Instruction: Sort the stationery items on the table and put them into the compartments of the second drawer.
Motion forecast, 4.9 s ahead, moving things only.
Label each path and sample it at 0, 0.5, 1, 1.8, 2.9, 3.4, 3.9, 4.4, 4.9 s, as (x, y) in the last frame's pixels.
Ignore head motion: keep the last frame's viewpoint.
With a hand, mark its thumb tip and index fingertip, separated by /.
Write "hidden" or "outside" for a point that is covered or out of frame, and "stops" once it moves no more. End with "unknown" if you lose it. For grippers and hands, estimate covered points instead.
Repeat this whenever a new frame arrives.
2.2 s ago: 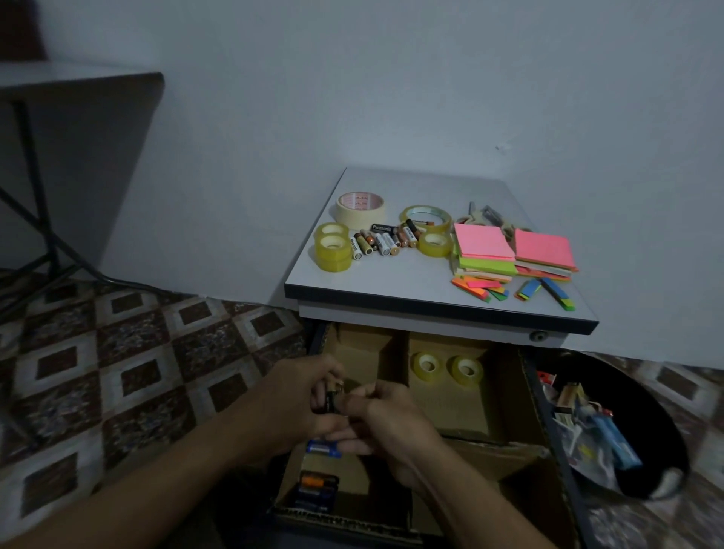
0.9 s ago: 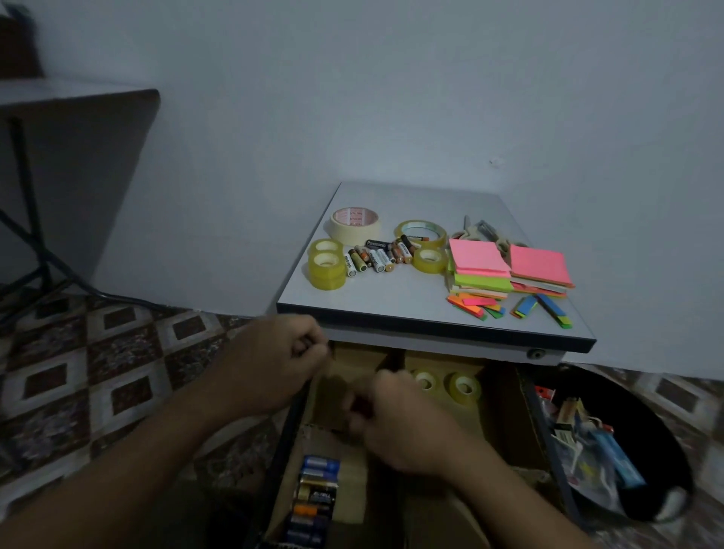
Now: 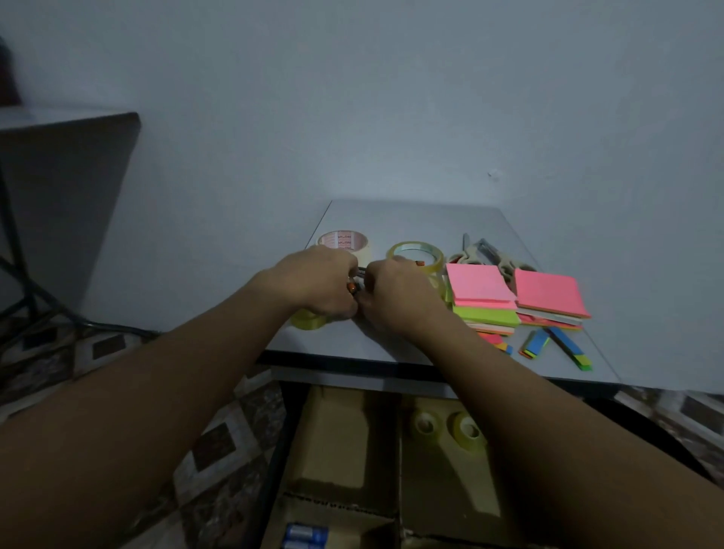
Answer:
black and red battery bunch: (348, 293) (352, 291) (361, 298) hidden (375, 328) (363, 332) (364, 332) (376, 326) (382, 333)
white battery bunch: hidden hidden (375, 298) (385, 309) (393, 323) (394, 326) (395, 329) (394, 326) (395, 322)
left hand: (351, 310)/(352, 281) (352, 307)/(358, 284) (364, 315)/(373, 291) (360, 313)/(367, 314) (372, 318)/(371, 309) (359, 329)/(357, 330) (351, 339)/(350, 331) (365, 332)/(364, 325) (368, 335)/(371, 326)
right hand: (355, 294)/(369, 288) (359, 297)/(371, 293) (368, 308)/(381, 302) (382, 308)/(397, 307) (395, 319)/(410, 315) (397, 324)/(416, 324) (401, 335)/(413, 332) (400, 332)/(409, 329) (397, 323)/(409, 328)

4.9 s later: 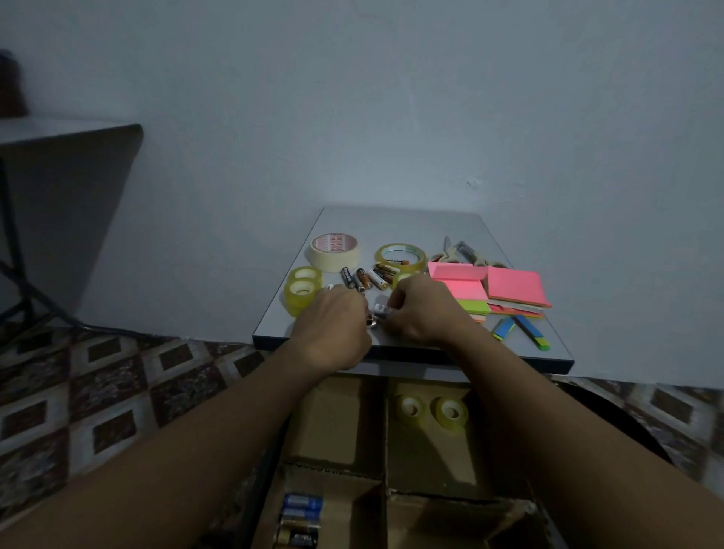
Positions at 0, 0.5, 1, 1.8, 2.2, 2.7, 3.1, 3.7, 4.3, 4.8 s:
black and red battery bunch: (370, 320) (375, 324) (372, 332) (320, 485) outside outside outside outside stops
white battery bunch: (381, 311) (384, 313) (386, 315) (350, 426) (338, 447) (340, 446) (339, 449) (297, 513) (289, 524) (290, 533)
left hand: (358, 323)/(360, 316) (370, 323)/(373, 320) (365, 330)/(371, 325) (320, 485)/(327, 489) (292, 532)/(293, 531) (297, 526)/(302, 514) (318, 520)/(310, 518) (287, 434)/(303, 401) stops
right hand: (383, 312)/(394, 317) (385, 308)/(395, 314) (386, 313)/(396, 315) (356, 427)/(352, 428) (344, 449)/(341, 446) (346, 446)/(341, 440) (344, 451)/(340, 448) (313, 510)/(316, 520) (308, 517)/(300, 508) (318, 520)/(313, 518)

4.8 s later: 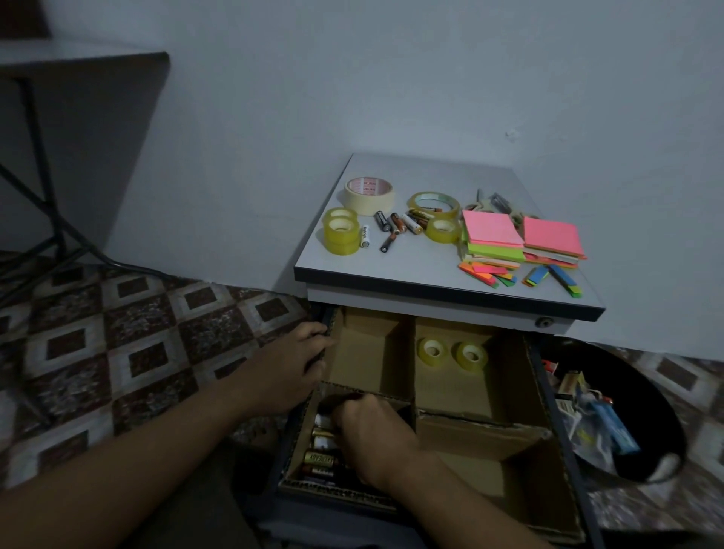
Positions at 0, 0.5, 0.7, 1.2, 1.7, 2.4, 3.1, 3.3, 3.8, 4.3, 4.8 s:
white and copper battery bunch: (377, 239) (377, 239) (377, 239) (377, 239) (385, 237) (392, 231) (397, 240) (399, 246) (403, 258) (397, 265) (397, 264)
copper, black and white battery bunch: (404, 223) (404, 223) (404, 223) (404, 223) (404, 223) (403, 227) (407, 238) (408, 241) (411, 250) (419, 261) (419, 265)
left hand: (325, 356)/(335, 331) (327, 357)/(336, 332) (327, 357)/(336, 331) (355, 302)/(360, 307) (382, 223)/(372, 222) (393, 225)/(384, 226) (396, 234)/(388, 234) (399, 239)/(390, 239) (397, 253)/(395, 252) (396, 267)/(393, 255) (395, 268)/(387, 257)
right hand: (351, 432)/(346, 430) (339, 431)/(334, 425) (346, 425)/(338, 419) (386, 330)/(385, 331) (433, 226)/(426, 233) (406, 227)/(402, 225) (408, 227)/(414, 230) (410, 229)/(418, 233) (415, 241)/(426, 248) (421, 257)/(434, 254) (420, 263)/(436, 269)

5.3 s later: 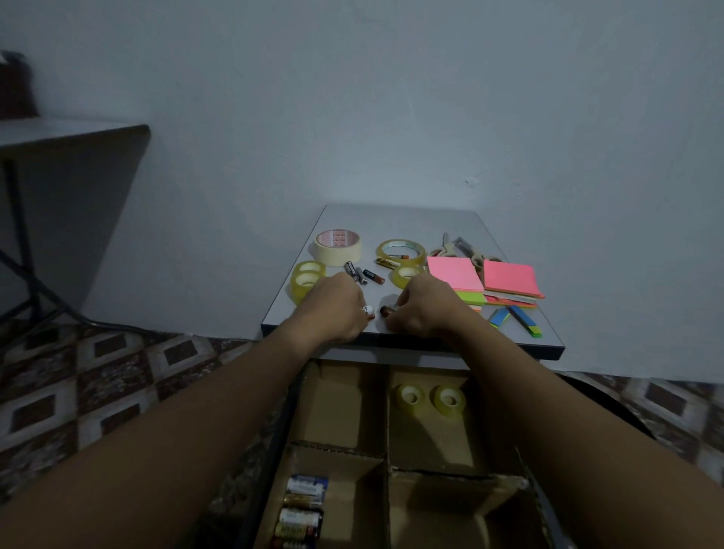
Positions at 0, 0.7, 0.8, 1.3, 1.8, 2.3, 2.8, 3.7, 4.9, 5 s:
white and copper battery bunch: (368, 311) (367, 311) (367, 311) (364, 318) (330, 407) (314, 488) (302, 544) (290, 548) hidden hidden
copper, black and white battery bunch: (387, 311) (389, 306) (389, 305) (389, 312) (377, 356) (361, 425) (352, 418) (332, 447) (282, 535) (284, 536)
left hand: (363, 314)/(359, 312) (364, 313)/(357, 315) (363, 313)/(358, 314) (354, 322)/(359, 318) (336, 408)/(345, 410) (318, 478)/(328, 482) (291, 526)/(295, 521) (301, 450)/(304, 447) (299, 402)/(305, 378) (299, 402)/(305, 378)
right hand: (384, 320)/(399, 316) (387, 311)/(398, 309) (388, 307)/(398, 309) (389, 307)/(399, 315) (375, 357)/(368, 351) (360, 425)/(350, 419) (354, 418)/(346, 421) (331, 451)/(322, 446) (288, 531)/(294, 519) (298, 524)/(292, 517)

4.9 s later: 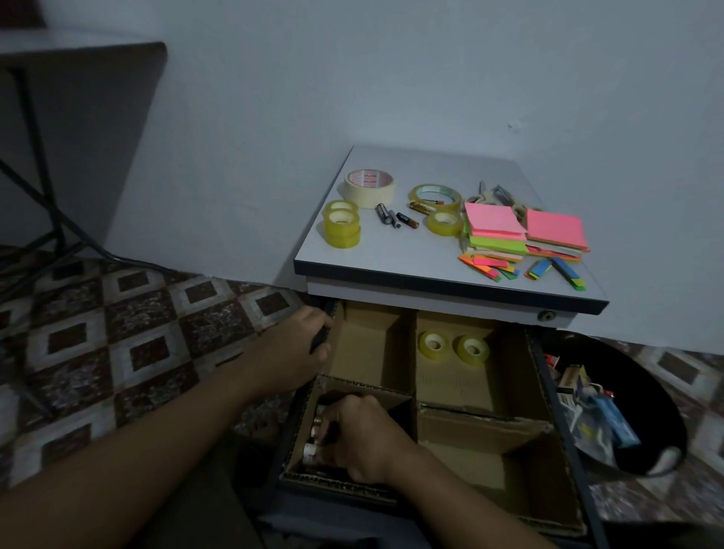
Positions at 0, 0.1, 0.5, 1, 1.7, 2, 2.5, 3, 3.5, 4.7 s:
left hand: (330, 339)/(335, 317) (330, 339)/(335, 317) (330, 337)/(335, 318) (338, 342)/(338, 324) (392, 201)/(387, 211) (394, 176)/(393, 183) (400, 192)/(408, 198) (392, 202)/(398, 213) (391, 204)/(402, 211) (402, 219)/(406, 226)
right hand: (319, 451)/(324, 442) (328, 446)/(322, 440) (323, 447)/(329, 436) (336, 430)/(334, 422) (438, 238)/(430, 242) (469, 175)/(459, 182) (441, 191)/(434, 194) (432, 197)/(433, 201) (427, 185)/(434, 190) (406, 212)/(415, 213)

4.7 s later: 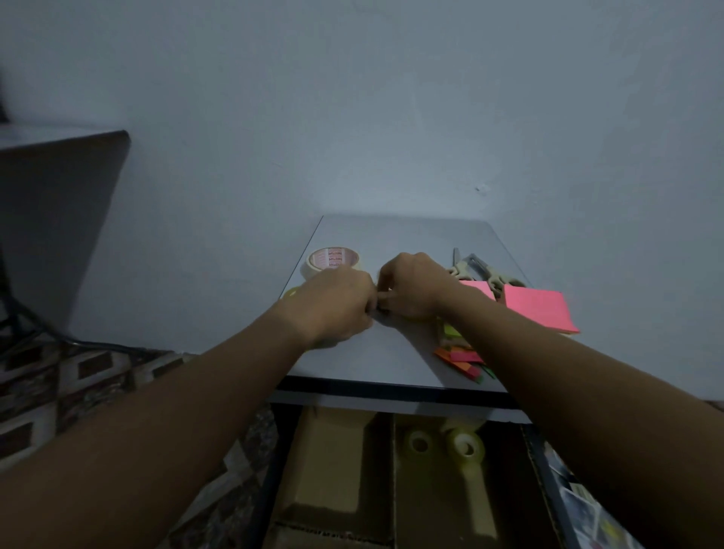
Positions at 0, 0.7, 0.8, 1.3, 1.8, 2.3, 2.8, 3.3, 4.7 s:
gray and black battery bunch: hidden hidden hidden hidden (370, 349) (370, 350) (371, 355) (376, 357) (375, 379)
gold and black battery bunch: (386, 293) (378, 295) (376, 298) (369, 304) (366, 311) (366, 312) (367, 310) (370, 307) (388, 320)
left hand: (367, 309)/(372, 315) (383, 326)/(375, 337) (381, 332)/(375, 344) (365, 355)/(377, 352) (364, 357)/(368, 361) (365, 356)/(370, 354) (370, 357)/(372, 354) (369, 354)/(368, 357) (354, 385)/(399, 350)
right hand: (372, 298)/(382, 297) (373, 309)/(374, 295) (374, 309)/(375, 292) (369, 313)/(382, 305) (367, 319)/(381, 310) (366, 320)/(375, 311) (365, 323)/(373, 307) (364, 316)/(377, 309) (388, 326)/(400, 327)

